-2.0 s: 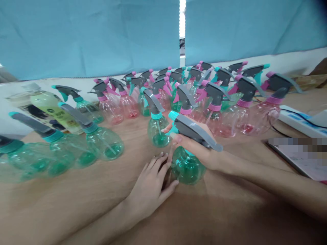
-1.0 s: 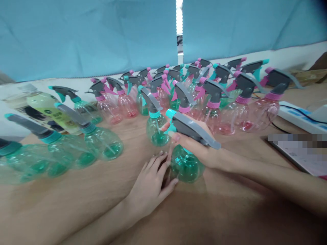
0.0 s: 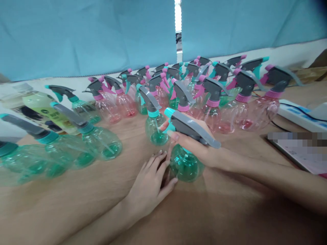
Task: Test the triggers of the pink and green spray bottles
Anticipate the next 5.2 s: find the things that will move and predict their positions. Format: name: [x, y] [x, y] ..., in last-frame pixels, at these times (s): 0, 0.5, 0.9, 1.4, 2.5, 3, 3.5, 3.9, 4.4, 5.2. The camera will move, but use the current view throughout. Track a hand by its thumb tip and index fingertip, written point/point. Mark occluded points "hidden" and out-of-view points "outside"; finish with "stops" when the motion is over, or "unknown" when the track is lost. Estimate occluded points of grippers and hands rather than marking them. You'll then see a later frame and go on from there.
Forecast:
right hand: [170, 136]/[170, 134] [171, 136]/[172, 134] [171, 136]/[170, 133] [171, 136]/[171, 134] [171, 135]/[170, 134] [170, 136]/[170, 134] [170, 136]/[171, 134] [170, 135]/[170, 134] [170, 136]/[171, 134] [169, 133]/[179, 141]

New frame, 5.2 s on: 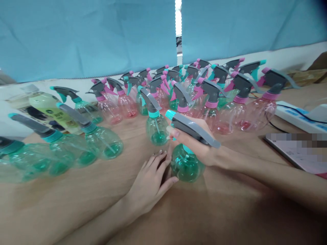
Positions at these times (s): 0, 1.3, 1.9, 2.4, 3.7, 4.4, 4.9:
green spray bottle: [187, 153] [188, 155] [159, 171] [126, 159] [128, 131] stops
green spray bottle: [156, 123] [156, 123] [156, 123] [156, 123] [159, 175] [218, 182] [195, 157]
left hand: [177, 177]/[174, 163] [177, 178]/[174, 162] [163, 195]/[152, 168] [130, 171]/[119, 156] [163, 192]/[146, 152] [221, 201]/[205, 157] [186, 180]/[177, 152]
right hand: [169, 132]/[178, 140] [171, 131]/[182, 141] [131, 157]/[132, 148] [98, 172]/[108, 136] [155, 157]/[150, 125] [200, 163]/[196, 145] [177, 133]/[176, 133]

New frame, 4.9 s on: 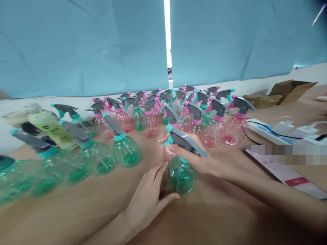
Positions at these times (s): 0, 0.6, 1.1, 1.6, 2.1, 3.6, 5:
left hand: [179, 194]/[170, 166] [172, 191]/[169, 172] [172, 191]/[169, 173] stops
right hand: [168, 147]/[167, 147] [169, 144]/[180, 151] [169, 146]/[172, 148] [169, 146]/[171, 148] [168, 144]/[177, 150] [168, 146]/[167, 145] [169, 146]/[167, 146]

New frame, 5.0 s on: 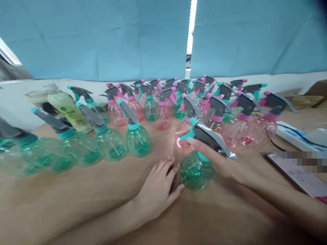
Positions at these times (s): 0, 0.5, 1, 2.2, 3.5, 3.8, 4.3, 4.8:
green spray bottle: [199, 163] [198, 163] [198, 162] [198, 163] [200, 165] [195, 163] [165, 140] [162, 132]
left hand: [182, 187]/[179, 168] [181, 185]/[180, 169] [179, 184]/[179, 168] [176, 184]/[177, 170] [176, 185]/[177, 170] [173, 185]/[174, 169] [155, 212]/[155, 186] [157, 212]/[156, 185]
right hand: [189, 141]/[186, 140] [189, 142]/[184, 138] [187, 140]/[195, 145] [187, 138]/[187, 134] [194, 171]/[200, 148] [190, 175]/[200, 152] [158, 147]/[168, 133] [156, 134]/[164, 122]

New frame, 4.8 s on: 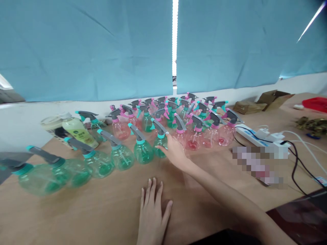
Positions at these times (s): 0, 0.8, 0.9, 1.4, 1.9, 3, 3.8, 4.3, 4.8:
pink spray bottle: [180, 137] [180, 139] [181, 140] [196, 163] [207, 173] [212, 167] stops
left hand: [166, 200]/[163, 182] [167, 199]/[163, 183] [167, 199]/[164, 183] [184, 196]/[173, 168] [206, 191]/[195, 165] [194, 177]/[190, 167] stops
right hand: [158, 145]/[163, 135] [174, 136]/[181, 131] [175, 137]/[182, 133] [192, 170]/[193, 157] [203, 175]/[202, 154] [202, 155]/[203, 155] [203, 154]/[201, 146] [203, 154]/[202, 149] [203, 153]/[202, 151]

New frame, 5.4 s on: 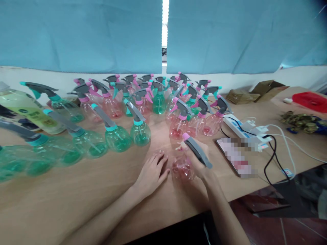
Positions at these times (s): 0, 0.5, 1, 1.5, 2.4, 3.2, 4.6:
right hand: [182, 146]/[181, 150] [182, 146]/[180, 139] [182, 146]/[181, 140] [183, 144]/[185, 151] [181, 147]/[179, 140] [183, 144]/[182, 148] [181, 146]/[180, 140]

